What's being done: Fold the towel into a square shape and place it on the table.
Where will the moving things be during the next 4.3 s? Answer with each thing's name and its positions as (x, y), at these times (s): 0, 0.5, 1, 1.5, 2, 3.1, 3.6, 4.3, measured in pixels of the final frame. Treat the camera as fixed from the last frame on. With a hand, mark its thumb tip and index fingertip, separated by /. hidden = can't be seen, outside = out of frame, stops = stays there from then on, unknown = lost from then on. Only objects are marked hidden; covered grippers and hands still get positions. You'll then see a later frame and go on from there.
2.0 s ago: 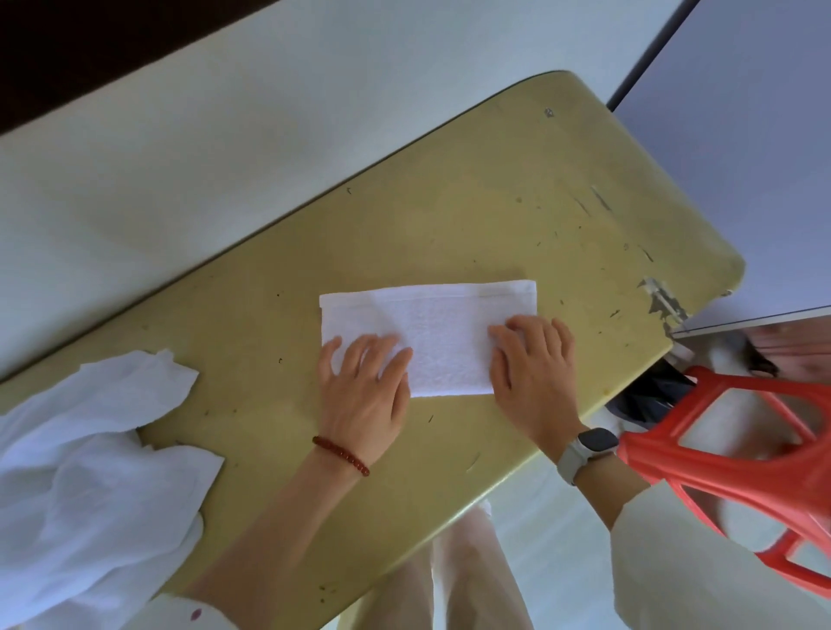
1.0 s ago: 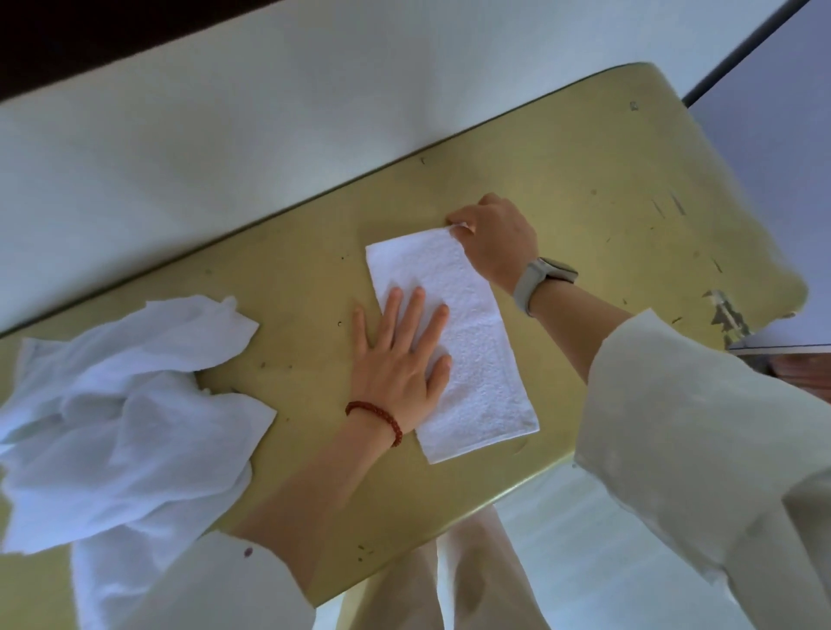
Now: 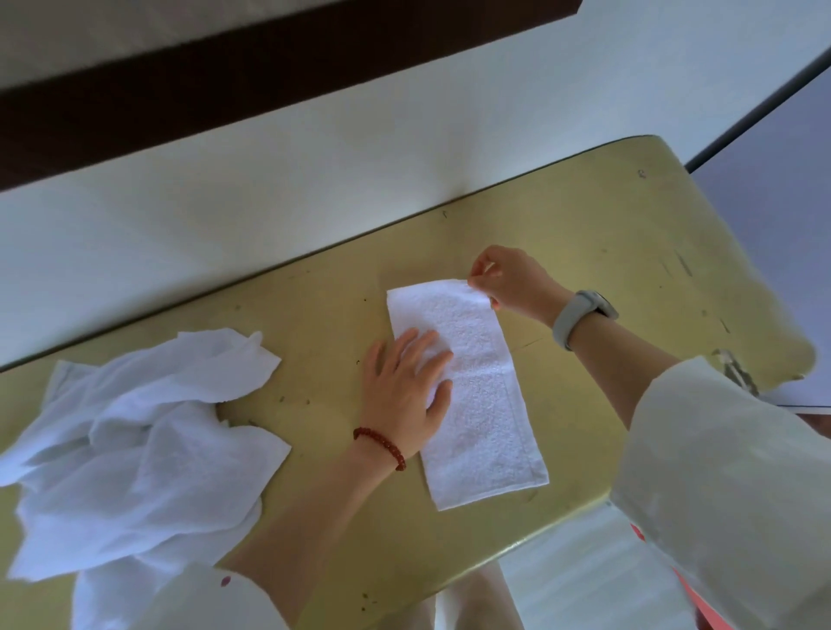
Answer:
small white towel: (467, 390) (472, 379) (477, 348) (471, 361) (472, 364) (474, 367) (464, 367) (467, 363)
left hand: (445, 378)/(448, 358) (432, 294)/(430, 290) (434, 335)/(436, 332) (432, 401)/(435, 401) (437, 415)/(437, 411) (436, 415)/(441, 412) (444, 369)/(440, 331) (444, 413)/(437, 418)
right hand: (471, 275)/(473, 279) (500, 273)/(504, 276) (528, 326)/(516, 320) (524, 399)/(521, 401) (529, 407)/(526, 408) (537, 405)/(531, 404) (477, 361)/(481, 328) (548, 390)/(504, 361)

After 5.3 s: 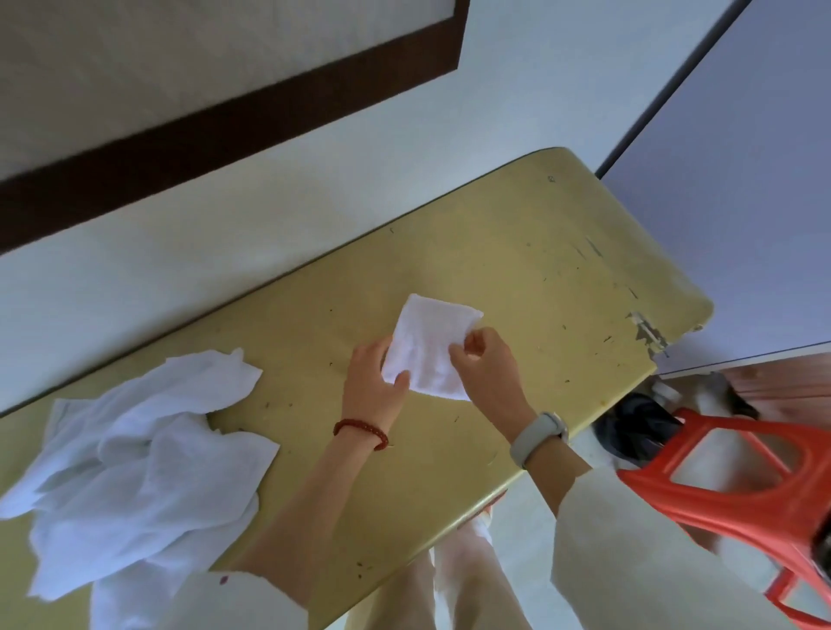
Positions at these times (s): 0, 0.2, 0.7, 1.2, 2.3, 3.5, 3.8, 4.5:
small white towel: (431, 346) (397, 365) outside hidden hidden hidden hidden hidden
left hand: (402, 367)/(393, 334) (376, 357)/(379, 342) outside unknown
right hand: (453, 344)/(460, 348) (408, 350)/(422, 352) outside unknown

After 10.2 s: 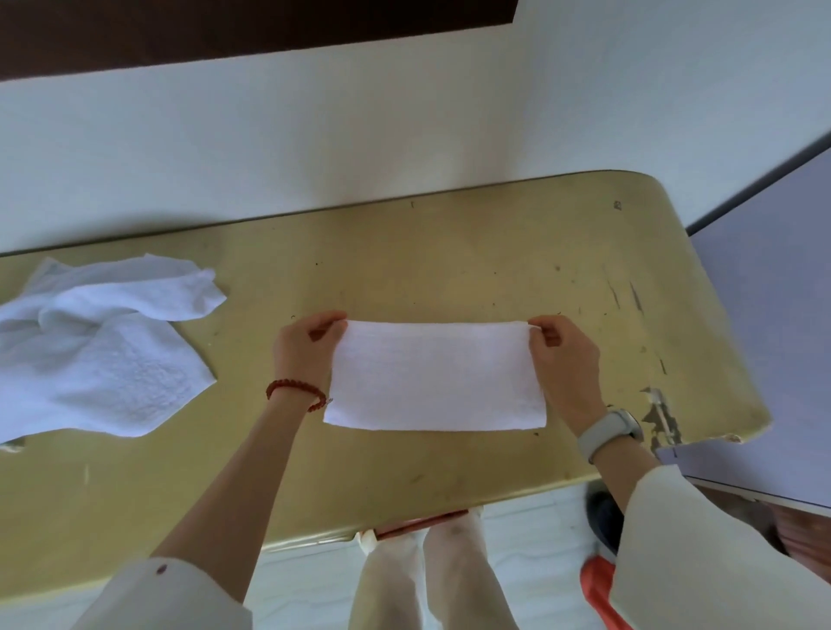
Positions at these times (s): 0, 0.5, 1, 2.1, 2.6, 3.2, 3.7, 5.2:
small white towel: (435, 375) (435, 369) (434, 368) (389, 397) (387, 396) (382, 399) (374, 385) (390, 375)
left hand: (338, 321)/(344, 311) (336, 317)/(342, 313) (403, 372)/(399, 339) (373, 388)/(368, 368) (375, 401)/(362, 362) (375, 403)/(362, 363) (329, 309)/(321, 285) (364, 424)/(370, 421)
right hand: (538, 326)/(529, 319) (532, 319)/(529, 313) (468, 371)/(463, 335) (437, 383)/(430, 385) (389, 288)/(390, 277) (371, 290)/(373, 293) (373, 277)/(369, 279) (459, 399)/(453, 395)

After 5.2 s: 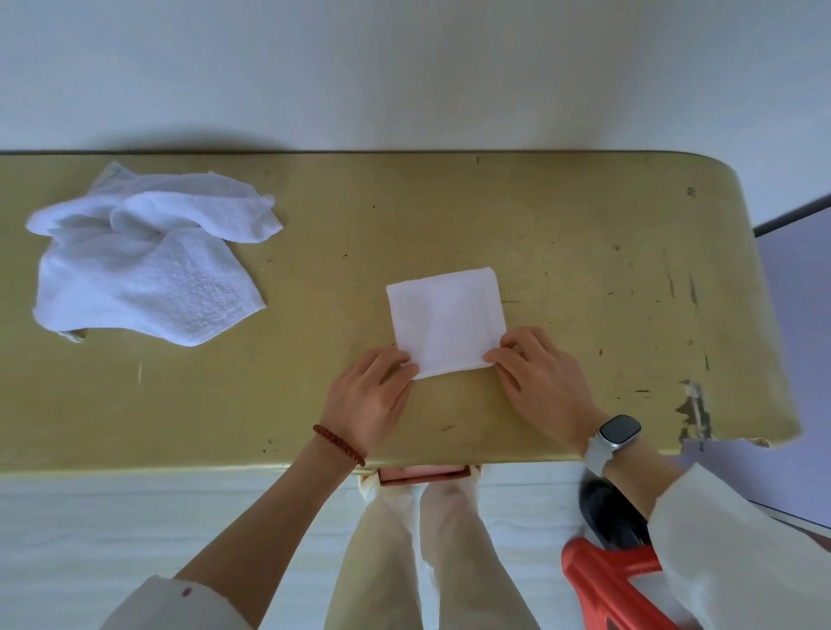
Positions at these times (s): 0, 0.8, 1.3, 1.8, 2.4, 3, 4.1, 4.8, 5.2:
small white towel: (447, 322) (442, 321) (459, 330) (459, 324) (463, 342) (436, 332) outside hidden hidden
left hand: (405, 368)/(409, 368) (437, 336)/(421, 285) (432, 376)/(423, 385) (432, 329)/(429, 316) (437, 364)/(428, 364) (378, 339)/(383, 316) unknown
right hand: (500, 360)/(492, 356) (452, 328)/(454, 295) (517, 353)/(498, 328) (494, 382)/(484, 361) (516, 343)/(519, 365) (445, 336)/(455, 341) unknown

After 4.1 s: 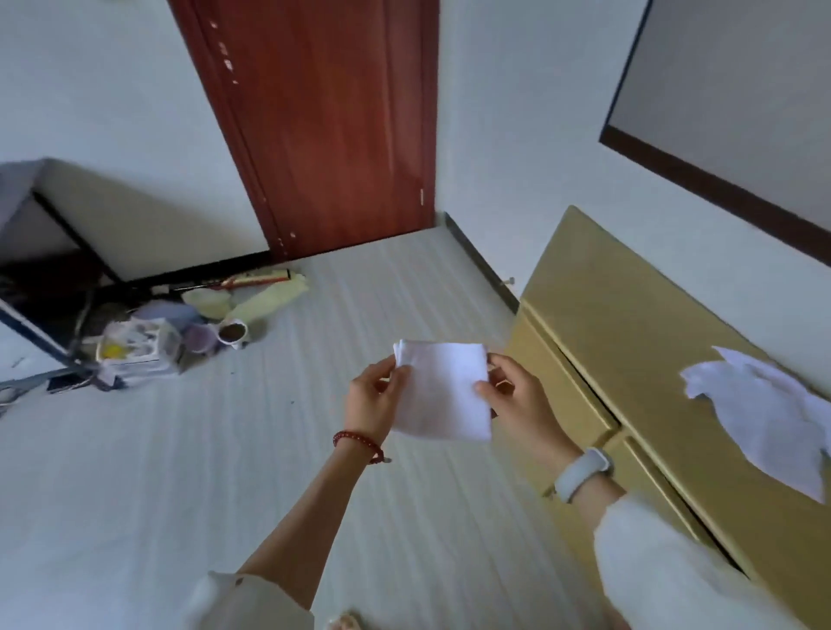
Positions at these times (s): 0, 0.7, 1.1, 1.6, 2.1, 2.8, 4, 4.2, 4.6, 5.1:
small white towel: (441, 390) (15, 297) outside outside outside outside outside outside hidden hidden
left hand: (405, 370)/(408, 364) outside outside outside outside outside outside outside outside/(10, 216) (172, 342)/(203, 344)
right hand: (478, 386)/(474, 364) (13, 265)/(6, 262) outside outside outside outside outside outside outside (141, 429)/(170, 422)

